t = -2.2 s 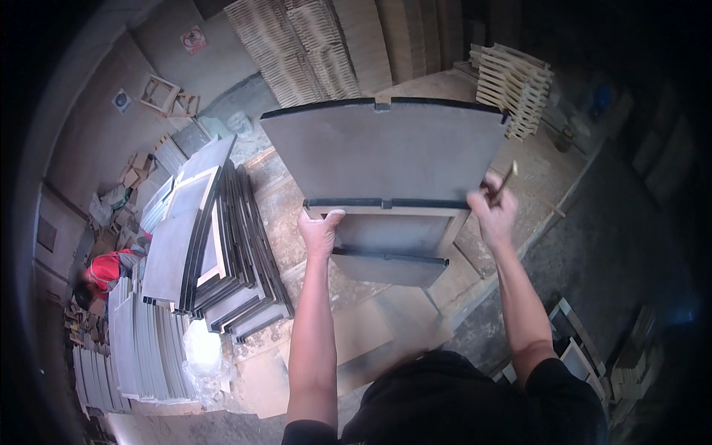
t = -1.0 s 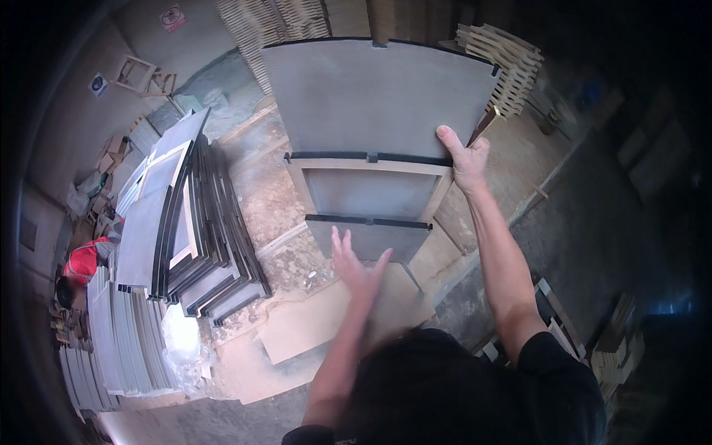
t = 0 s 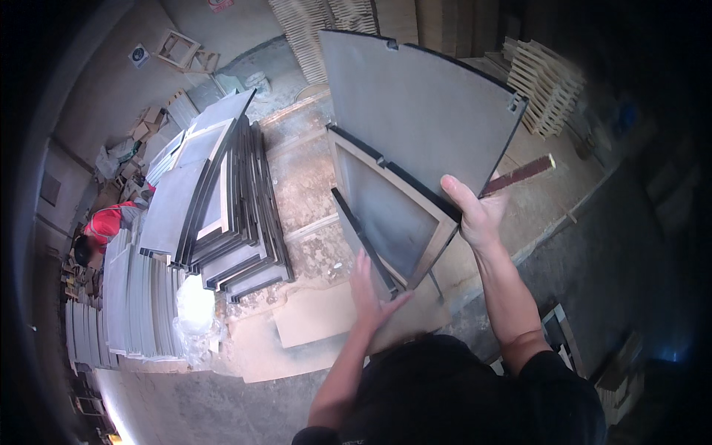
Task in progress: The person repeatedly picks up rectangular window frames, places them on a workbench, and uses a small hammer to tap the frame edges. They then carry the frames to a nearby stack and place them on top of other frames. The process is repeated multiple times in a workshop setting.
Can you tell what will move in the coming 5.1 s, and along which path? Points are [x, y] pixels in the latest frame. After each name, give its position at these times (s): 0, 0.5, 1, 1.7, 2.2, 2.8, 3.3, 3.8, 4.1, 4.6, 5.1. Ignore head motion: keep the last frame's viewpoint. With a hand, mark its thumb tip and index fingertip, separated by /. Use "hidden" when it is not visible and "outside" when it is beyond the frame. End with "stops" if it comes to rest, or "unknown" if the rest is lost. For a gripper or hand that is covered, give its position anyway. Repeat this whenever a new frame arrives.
bunch of grey wood-framed panels: [395, 184] [408, 220] [480, 248] [506, 245] [465, 231] [405, 235] [407, 245] [430, 232] [496, 291] [553, 369] [577, 405]
reddish-brown sanding stick: [516, 177] [576, 212] [605, 213] [605, 221] [625, 211] [559, 196] [563, 200] [564, 336] [518, 428] outside outside
left hand: [410, 294]/[370, 255] [367, 275]/[335, 244] [377, 309]/[371, 296] [417, 319]/[423, 310] [377, 289]/[357, 261] [367, 285]/[350, 265] [355, 287]/[346, 283] [378, 273]/[380, 269] [427, 289]/[427, 279] [497, 359]/[495, 339] [576, 375]/[582, 368]
right hand: [447, 180]/[453, 162] [503, 205]/[508, 178] [558, 180]/[562, 172] [569, 191]/[568, 188] [579, 210]/[577, 176] [510, 218]/[502, 202] [520, 212]/[508, 199] [542, 333]/[547, 314] [505, 423]/[527, 416] outside outside

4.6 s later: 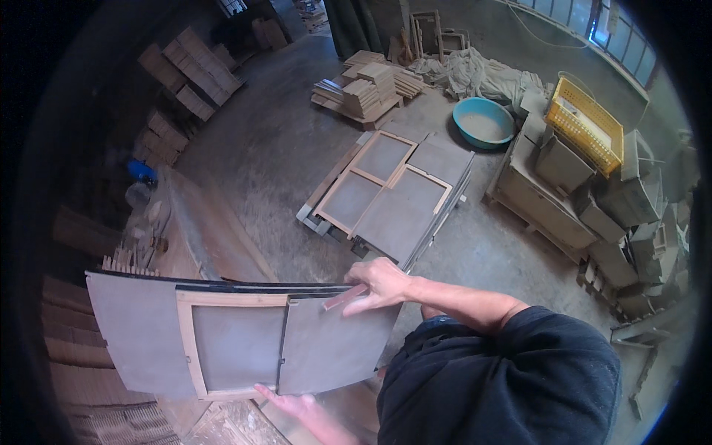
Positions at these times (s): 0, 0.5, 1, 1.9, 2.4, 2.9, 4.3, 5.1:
bunch of grey wood-framed panels: [239, 339] [265, 280] [252, 204] [433, 236] [430, 230] [437, 235] [435, 228] [355, 187]
reddish-brown sanding stick: [346, 297] [402, 217] [427, 206] [482, 152] [462, 141] [461, 148] [460, 148] [481, 211]
left hand: [255, 386]/[263, 369] [253, 286]/[259, 265] [289, 147]/[313, 134] [434, 243]/[436, 247] [434, 232]/[440, 241] [415, 259]/[414, 268] [410, 256]/[388, 278] [452, 323]/[439, 342]
right hand: [349, 314]/[354, 283] [408, 240]/[412, 249] [412, 220]/[404, 237] [481, 159]/[494, 163] [462, 148]/[467, 149] [464, 154]/[469, 153] [460, 152]/[471, 152] [488, 216]/[492, 211]

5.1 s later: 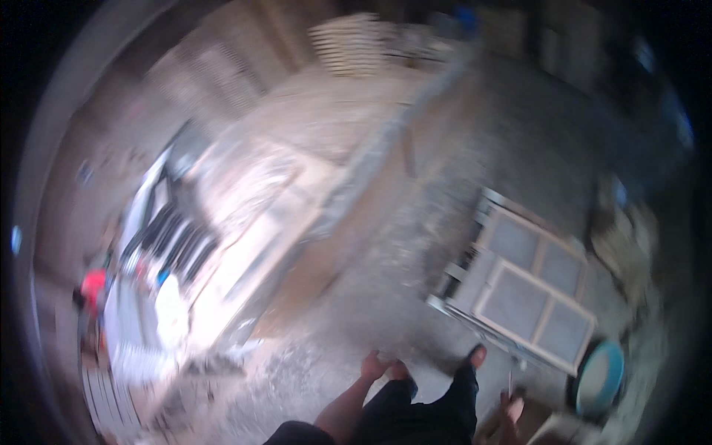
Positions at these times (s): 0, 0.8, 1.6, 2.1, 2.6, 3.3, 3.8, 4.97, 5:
bunch of grey wood-framed panels: [150, 195] [150, 195] [150, 195] [138, 200] [144, 198] [194, 145] [255, 124] [243, 130] [242, 132]
reddish-brown sanding stick: [511, 382] [428, 291] [398, 242] [387, 225] [357, 190] [265, 119] [311, 75] [275, 106] [276, 106]
left hand: [395, 361]/[376, 351] [335, 349]/[331, 357] [149, 262]/[161, 267] [143, 246]/[147, 250] [149, 243]/[154, 245] [189, 230]/[194, 224] [227, 223]/[231, 212] [250, 178]/[219, 175] [248, 179]/[218, 176]
right hand: [505, 390]/[510, 394] [434, 299]/[440, 298] [400, 249]/[407, 252] [393, 234]/[398, 236] [361, 198]/[363, 202] [259, 128]/[263, 135] [296, 81]/[285, 88] [248, 125]/[255, 120] [250, 126]/[256, 120]

